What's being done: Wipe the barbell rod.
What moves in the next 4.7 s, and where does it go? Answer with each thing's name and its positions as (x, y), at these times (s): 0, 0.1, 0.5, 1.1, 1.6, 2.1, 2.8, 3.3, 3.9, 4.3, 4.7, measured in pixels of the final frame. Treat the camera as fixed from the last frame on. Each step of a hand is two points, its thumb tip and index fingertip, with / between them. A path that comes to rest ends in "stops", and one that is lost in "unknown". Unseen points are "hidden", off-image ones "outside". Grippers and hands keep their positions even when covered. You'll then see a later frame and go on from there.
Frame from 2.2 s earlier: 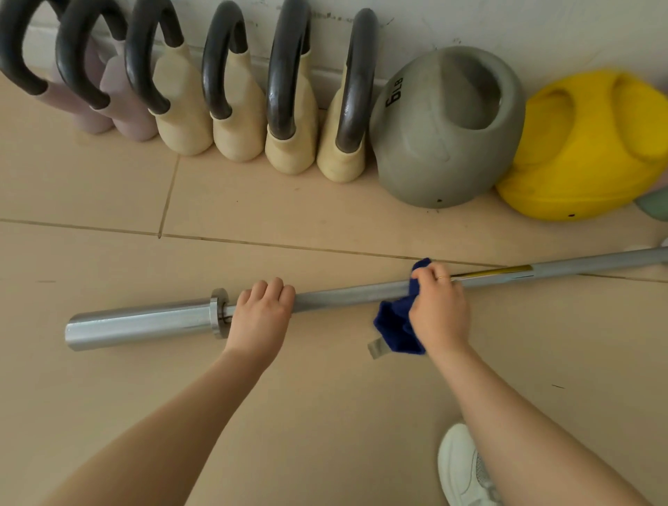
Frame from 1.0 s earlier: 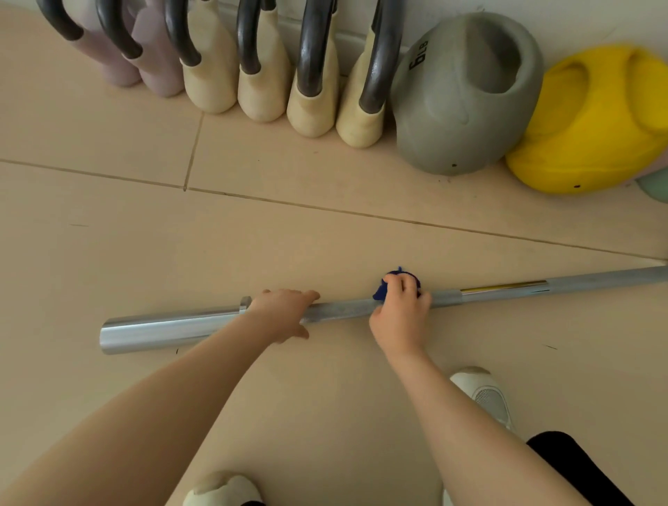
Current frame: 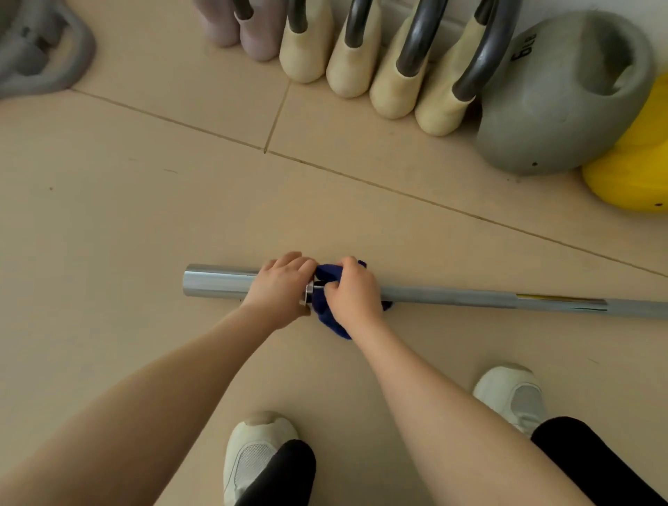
blue cloth: (334, 297) (327, 302) (359, 284) (418, 307) (476, 313) (429, 306) (333, 293) (234, 288) (206, 303) (215, 317) (254, 323)
steel barbell rod: (561, 304) (560, 305) (564, 308) (571, 301) (572, 305) (568, 307) (561, 317) (511, 325) (511, 309) (495, 327) (498, 339)
left hand: (312, 300)/(315, 266) (313, 304)/(313, 269) (310, 303)/(316, 265) (325, 295)/(339, 253) (331, 321)/(350, 301) (347, 321)/(349, 298) (251, 278)/(237, 243) (147, 276)/(190, 271) (177, 285)/(192, 286) (193, 295)/(188, 300) (191, 308)/(185, 310)
right hand: (337, 285)/(337, 275) (326, 290)/(323, 277) (355, 297)/(352, 282) (431, 280)/(422, 277) (506, 294)/(504, 291) (427, 292)/(412, 289) (331, 270)/(325, 252) (178, 286)/(174, 275) (200, 280)/(180, 271) (199, 281)/(192, 285) (248, 285)/(235, 290)

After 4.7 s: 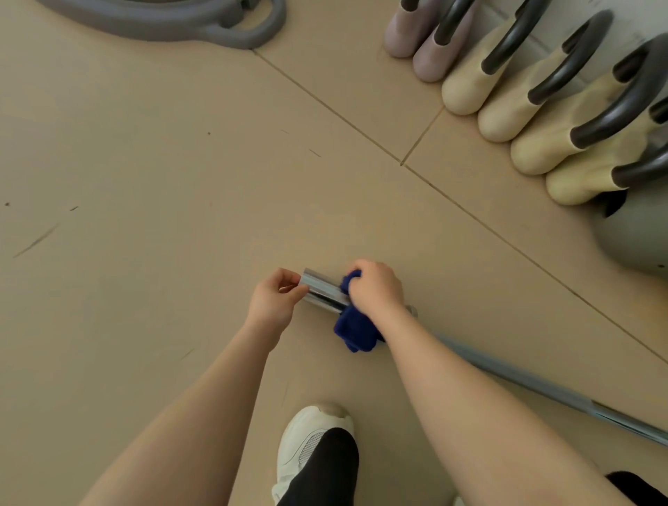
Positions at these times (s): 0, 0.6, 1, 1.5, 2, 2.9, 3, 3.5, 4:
blue cloth: (356, 318) (348, 278) (343, 243) (341, 237) (357, 222) (369, 225) (391, 236) (340, 215) (374, 224)
steel barbell rod: (639, 426) (641, 394) (633, 368) (635, 351) (637, 332) (610, 305) (611, 303) (608, 298) (636, 302)
left hand: (306, 284)/(303, 285) (325, 235)/(317, 247) (299, 215)/(324, 227) (317, 207)/(341, 221) (335, 216)/(348, 208) (307, 182)/(332, 197) (310, 180)/(333, 196) (322, 191)/(339, 191) (338, 200)/(342, 192)
right hand: (362, 281)/(346, 281) (348, 284)/(341, 259) (348, 257)/(336, 220) (330, 263)/(326, 228) (345, 262)/(341, 222) (382, 241)/(373, 227) (405, 249)/(394, 234) (355, 233)/(345, 198) (383, 231)/(380, 217)

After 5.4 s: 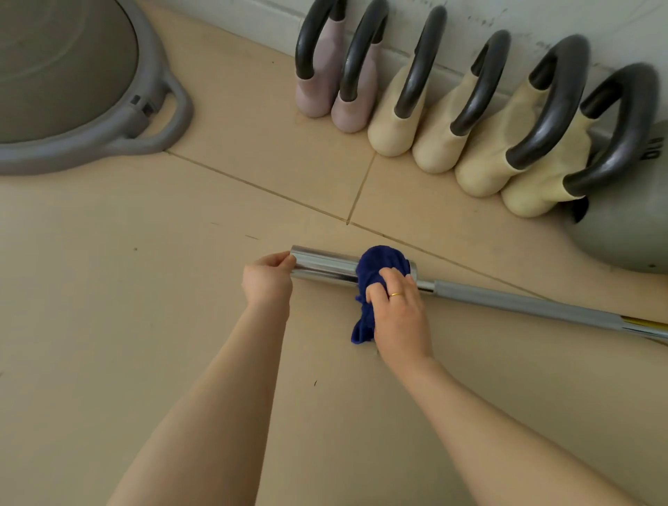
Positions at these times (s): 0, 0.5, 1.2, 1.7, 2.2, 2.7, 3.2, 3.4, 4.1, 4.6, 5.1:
blue cloth: (376, 282) (441, 321) (467, 301) (458, 303) (488, 324) (544, 333) (581, 350) (595, 347) (556, 345) (518, 342) (468, 337)
steel barbell rod: (652, 330) outside outside outside outside outside outside outside outside outside outside
left hand: (289, 255)/(289, 251) (345, 267)/(334, 232) (411, 290)/(410, 288) (405, 285)/(408, 266) (401, 288)/(407, 266) (489, 321)/(509, 282) (496, 347)/(513, 301) (497, 346)/(511, 300) (499, 334)/(503, 292) (407, 308)/(408, 265) (398, 334)/(400, 279)
right hand: (381, 322)/(374, 306) (474, 310)/(479, 291) (439, 309)/(432, 274) (470, 304)/(459, 280) (503, 312)/(492, 290) (572, 323)/(559, 304) (612, 336)/(596, 316) (609, 333)/(598, 321) (573, 328)/(561, 305) (532, 320)/(519, 301) (488, 312)/(472, 297)

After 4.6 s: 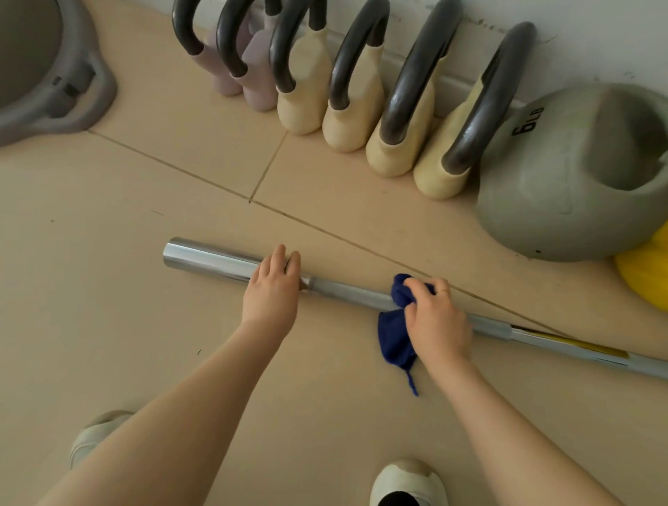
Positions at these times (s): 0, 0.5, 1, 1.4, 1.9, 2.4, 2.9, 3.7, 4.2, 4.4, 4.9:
blue cloth: (399, 326) (346, 317) (313, 314) (298, 304) (290, 314) (307, 300) (340, 301) (435, 331) (447, 326) (457, 334) (395, 319)
steel barbell rod: (569, 346) (559, 352) (556, 356) (543, 364) (547, 357) (551, 343) (562, 338) (569, 342) (573, 341) (575, 341) (570, 344)
left hand: (288, 285)/(292, 243) (280, 311)/(284, 257) (252, 313)/(255, 274) (246, 316)/(250, 294) (255, 308)/(259, 274) (274, 269)/(286, 233) (287, 327)/(303, 291) (319, 313)/(340, 265) (318, 313)/(342, 266) (316, 315)/(342, 266) (310, 324)/(327, 274)
right hand: (413, 304)/(409, 284) (366, 293)/(358, 278) (308, 276)/(305, 277) (296, 267)/(284, 269) (295, 323)/(275, 320) (319, 306)/(297, 279) (348, 294)/(337, 273) (450, 315)/(439, 289) (455, 324)/(447, 291) (487, 332)/(478, 303) (411, 304)/(404, 284)

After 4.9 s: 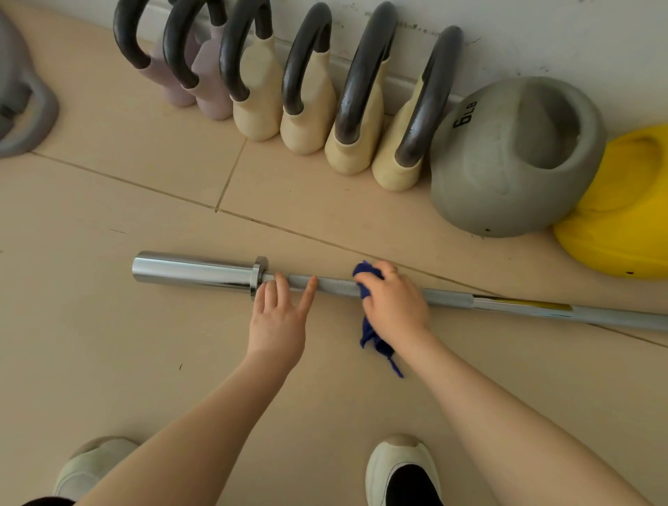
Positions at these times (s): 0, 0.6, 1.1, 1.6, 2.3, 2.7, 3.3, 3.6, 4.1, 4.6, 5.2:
blue cloth: (371, 308) (356, 335) (322, 345) (339, 360) (412, 371) (438, 381) (383, 380) (352, 392) (332, 406) (327, 417) (310, 409)
steel barbell rod: (522, 308) (516, 339) (512, 357) (514, 366) (521, 368) (527, 381) (527, 398) (525, 400) (519, 408) (519, 428) (524, 415)
left hand: (290, 323)/(301, 273) (267, 320)/(287, 298) (263, 356)/(271, 304) (262, 362)/(270, 309) (287, 352)/(295, 329) (282, 353)/(288, 340) (279, 380)/(275, 361) (276, 383)/(274, 366) (257, 371)/(267, 368) (257, 394)/(274, 366) (261, 377)/(276, 351)
right hand: (383, 292)/(375, 274) (358, 309)/(353, 297) (330, 328)/(332, 316) (342, 337)/(340, 327) (435, 359)/(428, 338) (459, 366)/(457, 349) (385, 370)/(379, 358) (361, 368)/(360, 356) (342, 369)/(336, 366) (324, 381)/(320, 379) (307, 382)/(294, 366)

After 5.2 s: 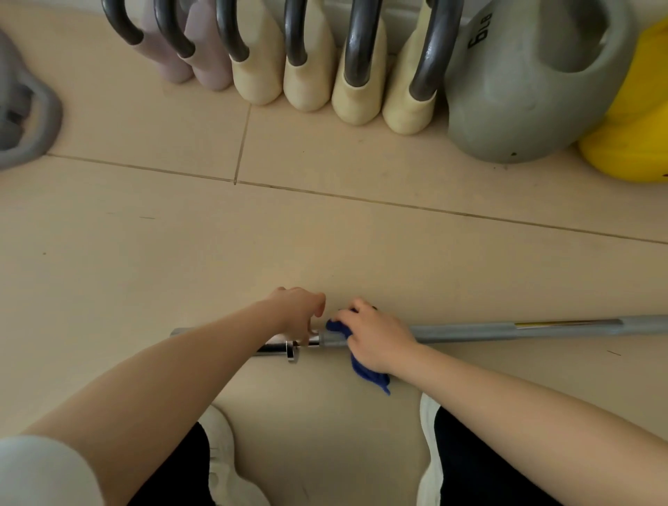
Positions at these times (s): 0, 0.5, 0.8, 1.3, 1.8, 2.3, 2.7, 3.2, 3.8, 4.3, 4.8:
blue cloth: (360, 353) (361, 314) (366, 297) (363, 261) (412, 249) (495, 267) (601, 271) (636, 249) (628, 246) (637, 261) outside
steel barbell rod: (569, 328) (563, 291) (557, 273) (554, 253) (555, 242) (573, 247) (545, 250) (563, 252) (556, 255) (554, 261) (565, 258)
left hand: (308, 332)/(317, 308) (275, 363)/(304, 305) (283, 341)/(288, 292) (302, 311)/(288, 250) (314, 265)/(327, 220) (388, 300)/(430, 267) (493, 282)/(523, 259) (604, 243)/(592, 226) (576, 272)/(578, 263) (568, 285)/(582, 269) (617, 270)/(622, 244)
right hand: (353, 329)/(337, 317) (359, 282)/(352, 270) (375, 271)/(371, 263) (358, 275)/(350, 258) (415, 267)/(399, 241) (522, 253)/(511, 219) (632, 261)/(630, 227) (635, 245)/(622, 231) (626, 281)/(624, 268) (637, 286)/(633, 269) outside

